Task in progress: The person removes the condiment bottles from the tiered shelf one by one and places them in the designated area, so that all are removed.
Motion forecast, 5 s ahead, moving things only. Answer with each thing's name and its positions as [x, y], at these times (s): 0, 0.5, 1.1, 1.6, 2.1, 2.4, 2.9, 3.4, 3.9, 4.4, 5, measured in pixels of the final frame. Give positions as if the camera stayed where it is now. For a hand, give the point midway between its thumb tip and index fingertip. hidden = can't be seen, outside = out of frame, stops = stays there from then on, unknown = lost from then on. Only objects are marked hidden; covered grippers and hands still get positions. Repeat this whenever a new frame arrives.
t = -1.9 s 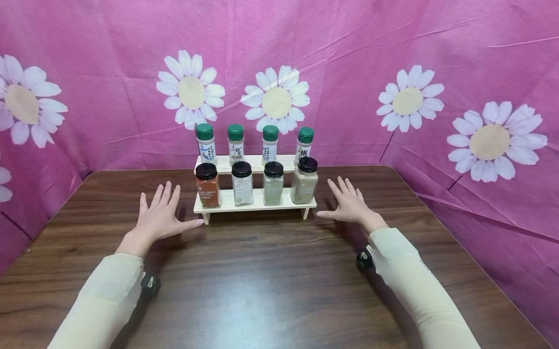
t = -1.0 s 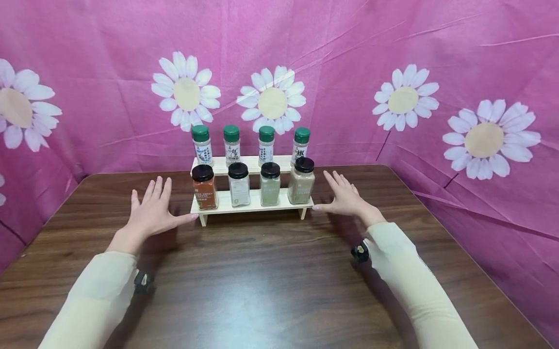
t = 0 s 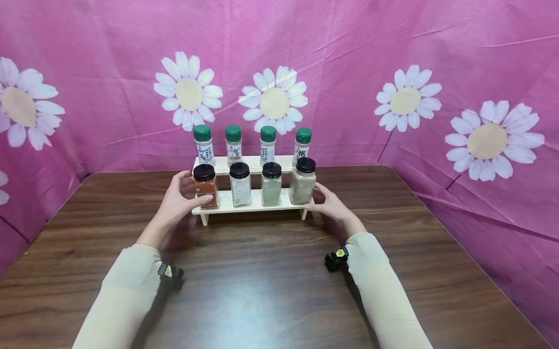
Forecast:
black-lidded jar of red spice: [206, 187] [206, 186] [206, 186] [206, 186] [197, 188] [182, 188] [158, 187] [148, 184] stops
left hand: [201, 183] [208, 186] [210, 185] [210, 186] [201, 188] [186, 186] [163, 186] [155, 182] [154, 181] [152, 182] [148, 181]

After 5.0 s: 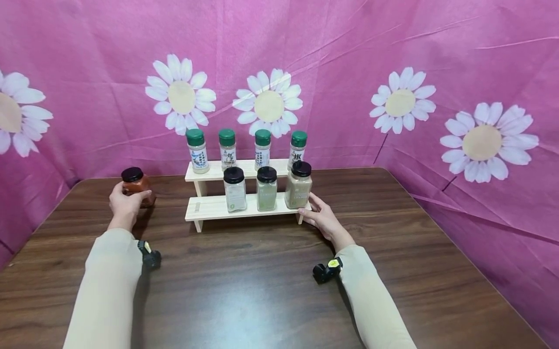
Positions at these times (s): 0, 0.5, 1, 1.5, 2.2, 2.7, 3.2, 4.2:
left hand: [139, 187] [135, 186] [130, 185] [128, 185] [125, 185] [128, 187] [134, 192] [198, 188]

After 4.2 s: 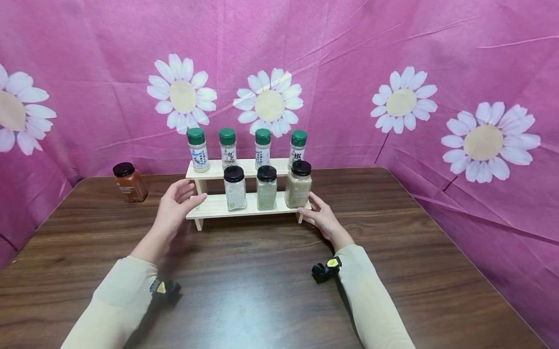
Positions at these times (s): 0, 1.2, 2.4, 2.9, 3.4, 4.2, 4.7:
black-lidded jar of white seasoning: [235, 188] [236, 188] [231, 189] [216, 191] [185, 192] [160, 187] [166, 181]
left hand: [198, 187] [239, 187] [235, 188] [219, 191] [187, 191] [161, 184] [167, 179]

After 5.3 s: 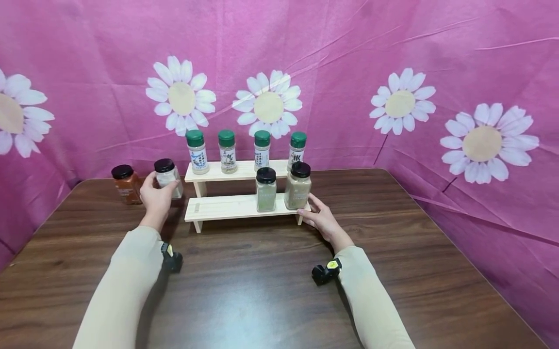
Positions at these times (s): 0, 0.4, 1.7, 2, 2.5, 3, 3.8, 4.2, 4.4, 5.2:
left hand: [169, 176] [173, 174] [175, 177] [175, 176] [174, 176] [169, 175] [178, 185] [204, 187] [216, 188] [251, 190]

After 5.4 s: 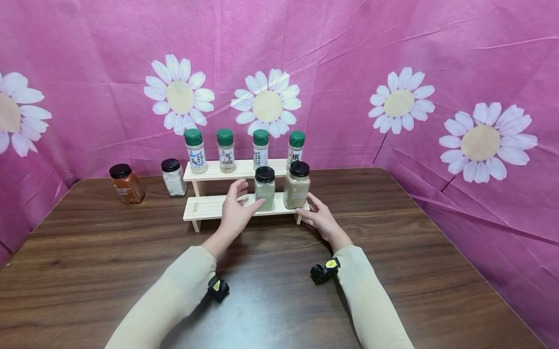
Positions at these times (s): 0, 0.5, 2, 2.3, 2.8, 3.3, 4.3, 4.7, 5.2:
black-lidded jar of pale green spice: [265, 189] [264, 189] [250, 189] [238, 188] [209, 189] [181, 191] [121, 197] [110, 201] [110, 202]
left hand: [258, 190] [268, 189] [256, 188] [243, 187] [213, 188] [184, 189] [124, 196] [113, 199] [110, 200]

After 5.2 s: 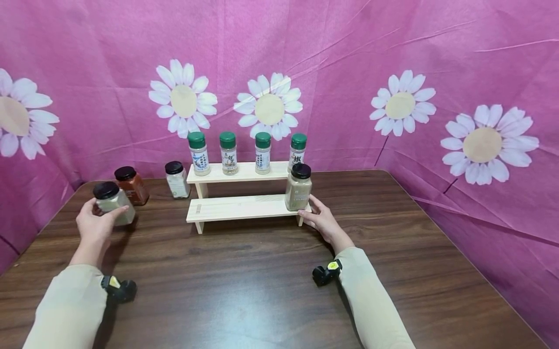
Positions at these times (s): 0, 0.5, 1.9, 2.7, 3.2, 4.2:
left hand: [115, 202] [113, 207] [113, 206] [105, 203] [98, 190] [155, 175]

